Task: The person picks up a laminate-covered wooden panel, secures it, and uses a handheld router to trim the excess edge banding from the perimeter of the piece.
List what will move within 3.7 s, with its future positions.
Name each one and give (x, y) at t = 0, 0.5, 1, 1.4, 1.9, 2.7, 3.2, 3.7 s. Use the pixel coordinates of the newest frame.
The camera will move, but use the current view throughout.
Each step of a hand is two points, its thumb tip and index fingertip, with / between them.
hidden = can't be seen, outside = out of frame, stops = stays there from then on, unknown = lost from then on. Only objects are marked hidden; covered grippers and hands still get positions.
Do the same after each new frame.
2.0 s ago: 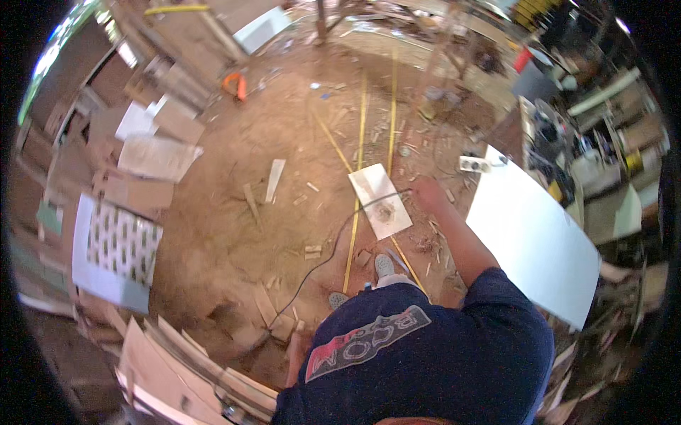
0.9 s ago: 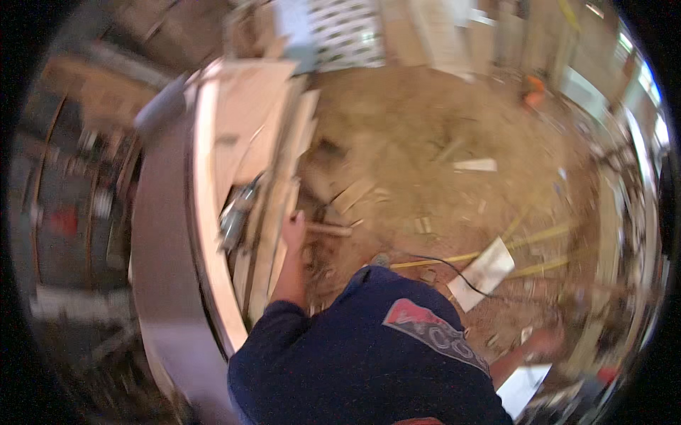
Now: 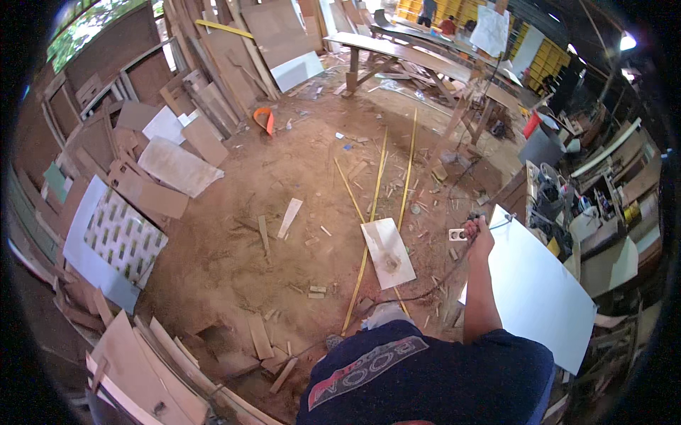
handheld trim router with wooden fence: (218, 413) (206, 356) (309, 186) (370, 102) (432, 95) (515, 108) (523, 97) (522, 83)
black power cord: (410, 297) (439, 239) (467, 184) (464, 187) (467, 158) (495, 158) (514, 133) (526, 115)
white power strip: (461, 234) (490, 187) (478, 167) (471, 156) (466, 149) (490, 157) (507, 136) (520, 121)
left hand: (189, 388)/(194, 390) (180, 342)/(177, 350) (295, 197)/(284, 200) (367, 124)/(353, 119) (424, 116)/(424, 106) (504, 124)/(507, 118) (518, 110)/(518, 107) (520, 95)/(517, 93)
right hand: (479, 219)/(474, 219) (549, 153)/(549, 149) (557, 99)/(556, 97) (524, 145)/(522, 146) (497, 137)/(491, 143) (501, 144)/(497, 151) (512, 128)/(510, 130) (533, 116)/(532, 116)

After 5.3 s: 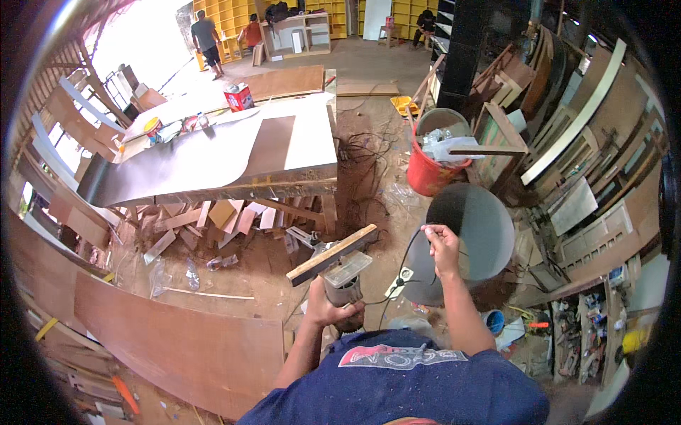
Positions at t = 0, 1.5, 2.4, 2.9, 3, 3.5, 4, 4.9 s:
handheld trim router with wooden fence: (340, 278) (336, 146) (368, 109) (372, 98) (373, 96) (377, 86) (332, 76) (312, 96)
black power cord: (406, 255) (378, 193) hidden hidden hidden hidden hidden hidden
white power strip: (399, 283) (385, 176) (400, 118) hidden hidden hidden hidden hidden
left hand: (362, 305)/(347, 271) (356, 153)/(335, 145) (382, 111)/(361, 112) (389, 103)/(367, 92) (390, 101)/(368, 96) (340, 147)/(343, 156) (332, 161)/(333, 168) (334, 163)/(334, 165)
right hand: (428, 229)/(426, 229) (374, 162)/(375, 166) (376, 115)/(365, 121) (378, 103)/(366, 110) (378, 101)/(369, 102) (377, 90)/(374, 89) (334, 82)/(333, 77) (315, 100)/(314, 94)

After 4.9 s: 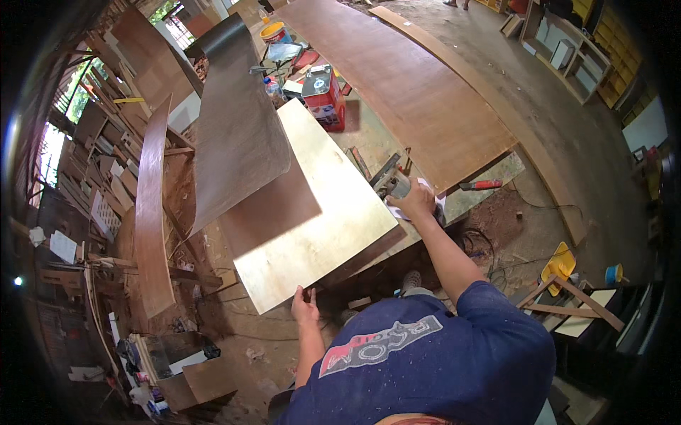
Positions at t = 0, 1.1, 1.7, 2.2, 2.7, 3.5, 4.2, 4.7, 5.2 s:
laminated wooden panel with grey edge banding: (303, 212) (291, 218) (290, 223) (292, 232) (293, 231) (294, 245) (204, 334) (184, 388) (201, 385)
left hand: (298, 287)/(300, 287) (266, 307)/(269, 305) (260, 306)/(263, 302) (261, 309)/(269, 310) (254, 301)/(261, 302) (251, 306)/(261, 301) outside/(148, 390) outside (133, 414)/(125, 404)
right hand: (391, 198)/(410, 182) (375, 206)/(387, 198) (369, 202)/(386, 200) (375, 222)/(389, 220) (377, 227)/(392, 219) (376, 223)/(393, 222) (317, 281)/(331, 291) (280, 331)/(310, 333) (282, 338)/(310, 335)

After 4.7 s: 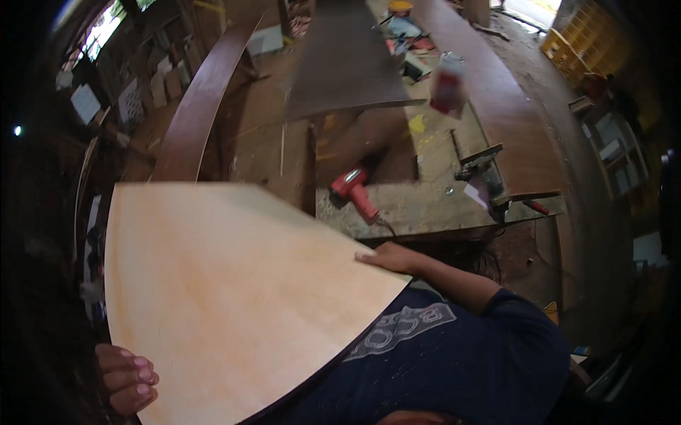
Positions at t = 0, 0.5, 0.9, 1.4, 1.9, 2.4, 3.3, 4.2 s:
laminated wooden panel with grey edge banding: (234, 287) (256, 291) (260, 283) (258, 262) (259, 243) (290, 226) (392, 232) (408, 246)
left hand: (147, 393)/(138, 392) (100, 310)/(90, 290) (94, 297)/(104, 283) (103, 236)/(117, 230) (153, 153)/(160, 181) (245, 83)/(210, 149) (373, 64)/(338, 95) (426, 78)/(382, 102)
right hand: (358, 257)/(375, 274) (350, 267)/(364, 279) (385, 232)/(371, 246) (408, 225)/(398, 232) (398, 233)/(417, 239) (413, 216)/(406, 233) (470, 245)/(454, 241) (473, 206)/(454, 204)

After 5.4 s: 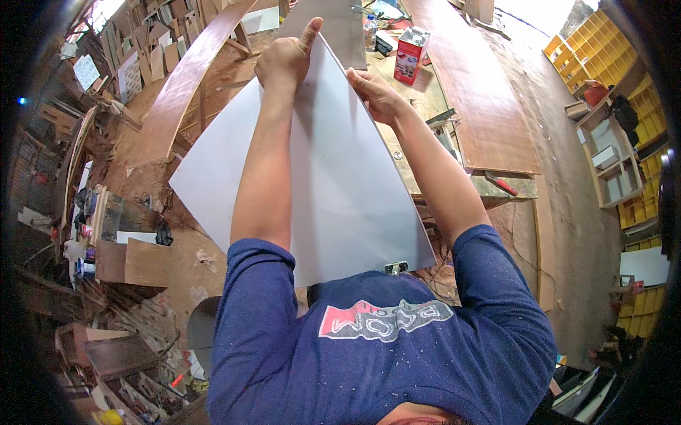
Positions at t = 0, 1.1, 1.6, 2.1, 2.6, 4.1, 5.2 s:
laminated wooden panel with grey edge banding: (314, 181) (318, 176) (309, 177) (294, 167) (240, 205) (212, 229) (290, 246)
left hand: (322, 23)/(301, 55) (298, 22)/(294, 47) (274, 23)/(276, 50) (251, 30)/(246, 59) (86, 172)/(103, 165) (140, 231)/(172, 223) (191, 203)/(211, 218)
right hand: (349, 69)/(333, 80) (314, 22)/(304, 30) (342, 83)/(330, 108) (390, 231)/(384, 215) (365, 230)/(357, 214) (325, 254)/(308, 237) (353, 281)/(346, 268)

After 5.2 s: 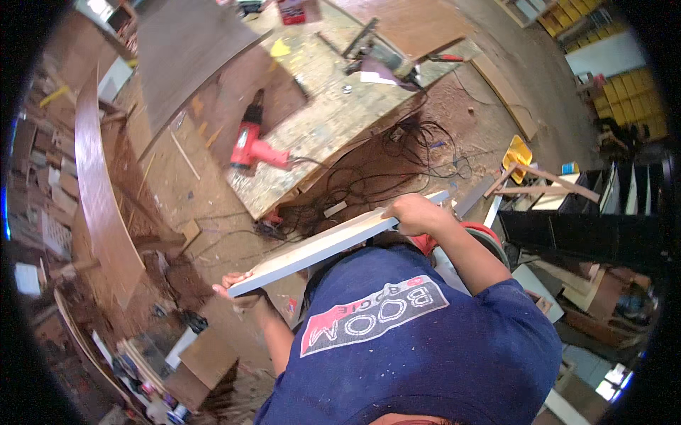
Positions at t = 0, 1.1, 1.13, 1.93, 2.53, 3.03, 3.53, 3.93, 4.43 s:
laminated wooden panel with grey edge banding: (330, 242) (379, 199) (381, 198) (363, 210) (295, 268) (238, 289) (203, 324) (192, 353) (205, 386)
left hand: (212, 291)/(239, 284) (248, 257)/(263, 248) (253, 250)/(266, 243) (362, 220)/(359, 209) (309, 268)/(303, 258) (244, 294)/(241, 284) (210, 330)/(205, 321) (199, 355)/(195, 356) (219, 387)/(218, 389)
right hand: (403, 225)/(387, 219) (434, 186)/(430, 178) (435, 186)/(430, 178) (413, 192)/(401, 190) (375, 218)/(355, 216) (298, 241)/(284, 240) (230, 269)/(222, 267) (185, 295)/(177, 292) (170, 348)/(161, 344)

